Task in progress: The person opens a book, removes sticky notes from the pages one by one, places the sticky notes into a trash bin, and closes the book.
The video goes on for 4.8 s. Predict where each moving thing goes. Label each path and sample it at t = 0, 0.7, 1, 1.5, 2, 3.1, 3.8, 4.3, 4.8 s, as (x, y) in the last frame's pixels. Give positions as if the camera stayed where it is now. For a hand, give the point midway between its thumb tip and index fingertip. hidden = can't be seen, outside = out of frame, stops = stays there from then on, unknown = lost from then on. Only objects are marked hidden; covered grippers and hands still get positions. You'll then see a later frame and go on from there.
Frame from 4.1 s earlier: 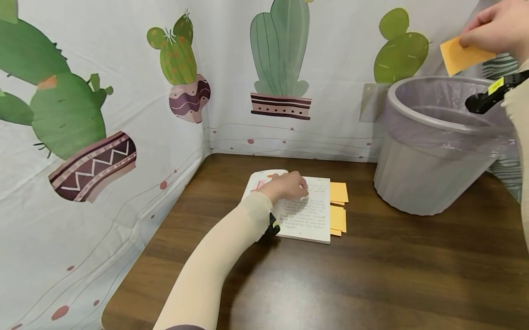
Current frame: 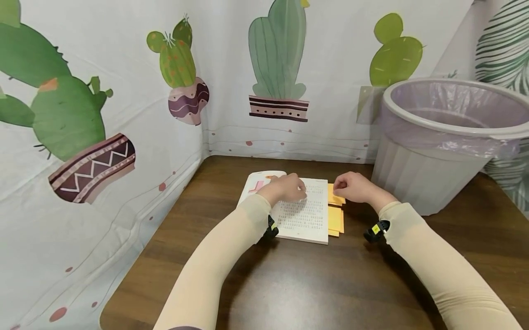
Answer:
left hand: (299, 194) (299, 193) (299, 194) (300, 194) (300, 194) (279, 202) (261, 200) (246, 204) (241, 206)
right hand: (327, 192) (327, 194) (325, 194) (323, 197) (322, 204) (311, 191) (284, 189) (273, 189) (268, 192)

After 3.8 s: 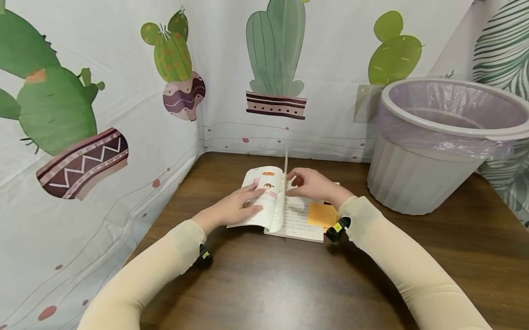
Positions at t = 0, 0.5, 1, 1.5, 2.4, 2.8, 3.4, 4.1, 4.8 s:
left hand: (258, 198) (242, 202) (237, 204) (229, 204) (246, 202) (260, 194) (272, 188) (291, 182) (295, 183)
right hand: (281, 187) (269, 187) (264, 190) (260, 192) (261, 194) (263, 192) (271, 193) (298, 202) (312, 206)

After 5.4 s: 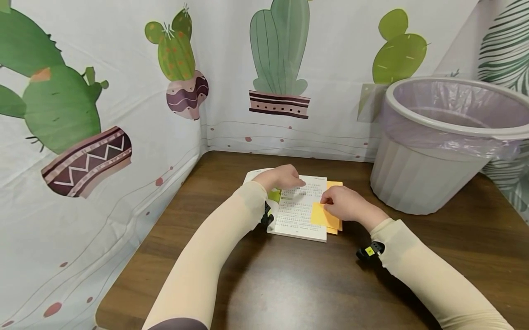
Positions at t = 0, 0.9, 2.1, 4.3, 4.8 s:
orange sticky note: (326, 215) (325, 221) (351, 157) hidden hidden
right hand: (317, 206) (313, 214) (345, 149) unknown

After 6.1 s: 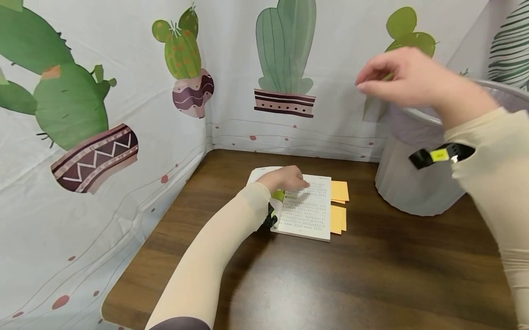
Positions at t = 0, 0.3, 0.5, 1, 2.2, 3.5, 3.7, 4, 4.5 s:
left hand: (300, 184) (300, 185) (300, 185) (300, 184) (298, 188) (277, 198) (268, 197) (260, 201) (246, 206)
right hand: (353, 88) (329, 138) (324, 164) (327, 188) (326, 194) (301, 186) (294, 184) (282, 184) (267, 191)

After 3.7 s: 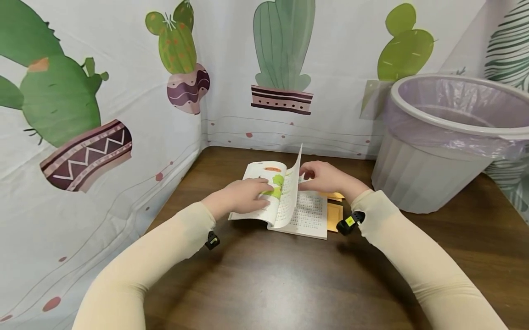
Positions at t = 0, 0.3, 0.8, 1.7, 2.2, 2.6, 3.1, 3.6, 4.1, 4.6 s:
left hand: (266, 195) (257, 199) (243, 204) (231, 201) (238, 203) (253, 197) (275, 179) (293, 170) (298, 178) (298, 182)
right hand: (291, 182) (279, 182) (265, 189) (263, 195) (262, 197) (262, 196) (268, 203) (271, 204) (307, 189) (320, 179)

